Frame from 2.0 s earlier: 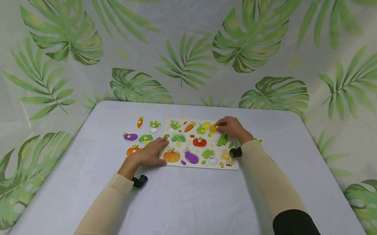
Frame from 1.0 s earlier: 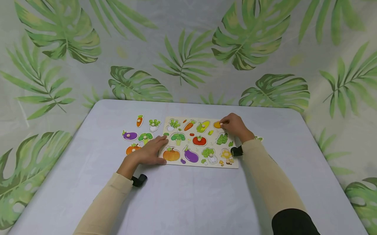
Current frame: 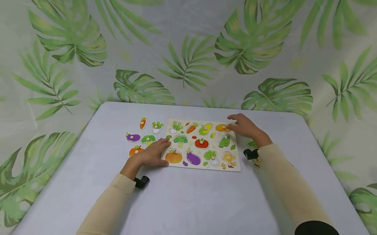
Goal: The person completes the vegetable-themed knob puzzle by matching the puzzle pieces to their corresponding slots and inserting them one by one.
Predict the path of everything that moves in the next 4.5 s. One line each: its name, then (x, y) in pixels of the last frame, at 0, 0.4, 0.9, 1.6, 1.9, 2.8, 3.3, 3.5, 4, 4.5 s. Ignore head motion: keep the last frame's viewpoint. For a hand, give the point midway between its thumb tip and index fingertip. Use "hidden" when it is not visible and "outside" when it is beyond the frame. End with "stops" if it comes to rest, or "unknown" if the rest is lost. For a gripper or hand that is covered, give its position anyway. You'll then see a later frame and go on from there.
green pea pod puzzle piece: (253, 144) (253, 144) (253, 144) (256, 144) (256, 144) (255, 144) (251, 140) (250, 140) (245, 138) (236, 139)
right hand: (229, 122) (243, 131) (261, 141) (259, 144) (259, 143) (259, 143) (254, 140) (254, 140) (248, 137) (240, 137)

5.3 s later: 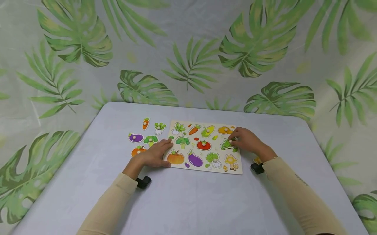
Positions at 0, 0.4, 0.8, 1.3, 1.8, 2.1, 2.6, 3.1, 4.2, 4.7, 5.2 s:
right hand: (231, 141) (229, 142) (229, 142) (229, 142) (228, 143) (228, 144) (228, 143) (240, 139) (261, 161) stops

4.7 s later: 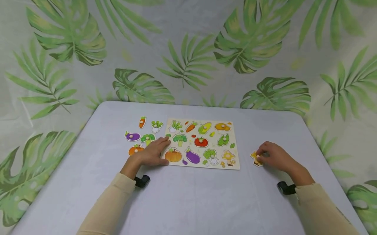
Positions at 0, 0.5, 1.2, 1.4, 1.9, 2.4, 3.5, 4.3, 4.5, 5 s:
yellow farmer figure puzzle piece: (257, 159) (258, 159) (254, 155) (250, 154) (233, 156) (229, 157) stops
right hand: (258, 157) (259, 158) (255, 154) (252, 154) (234, 156) (230, 156) stops

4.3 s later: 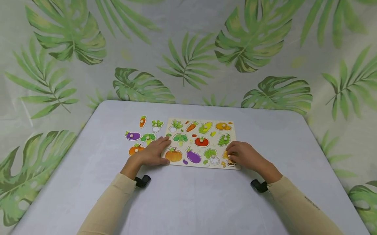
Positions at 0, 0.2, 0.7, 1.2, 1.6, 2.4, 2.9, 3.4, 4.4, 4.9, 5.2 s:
white radish puzzle piece: (157, 126) (157, 126) (157, 126) (157, 126) (157, 126) (157, 126) (157, 126) (157, 126) (157, 126) (163, 121) (167, 121)
right hand: (229, 157) (230, 157) (229, 157) (236, 150) (236, 147) stops

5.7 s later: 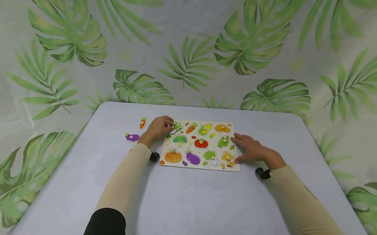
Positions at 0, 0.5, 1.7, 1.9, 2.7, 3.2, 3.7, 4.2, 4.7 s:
left hand: (177, 126) (179, 128) (177, 126) (177, 126) (178, 127) (169, 122) (149, 118) (147, 122) (146, 123)

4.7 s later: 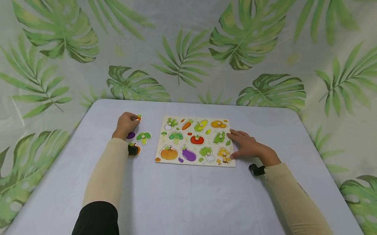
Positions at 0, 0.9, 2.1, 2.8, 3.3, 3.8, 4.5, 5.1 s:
orange carrot puzzle piece: (137, 120) (138, 119) (175, 119) (186, 122) stops
left hand: (141, 120) (141, 119) (178, 120) (188, 122) (188, 125) stops

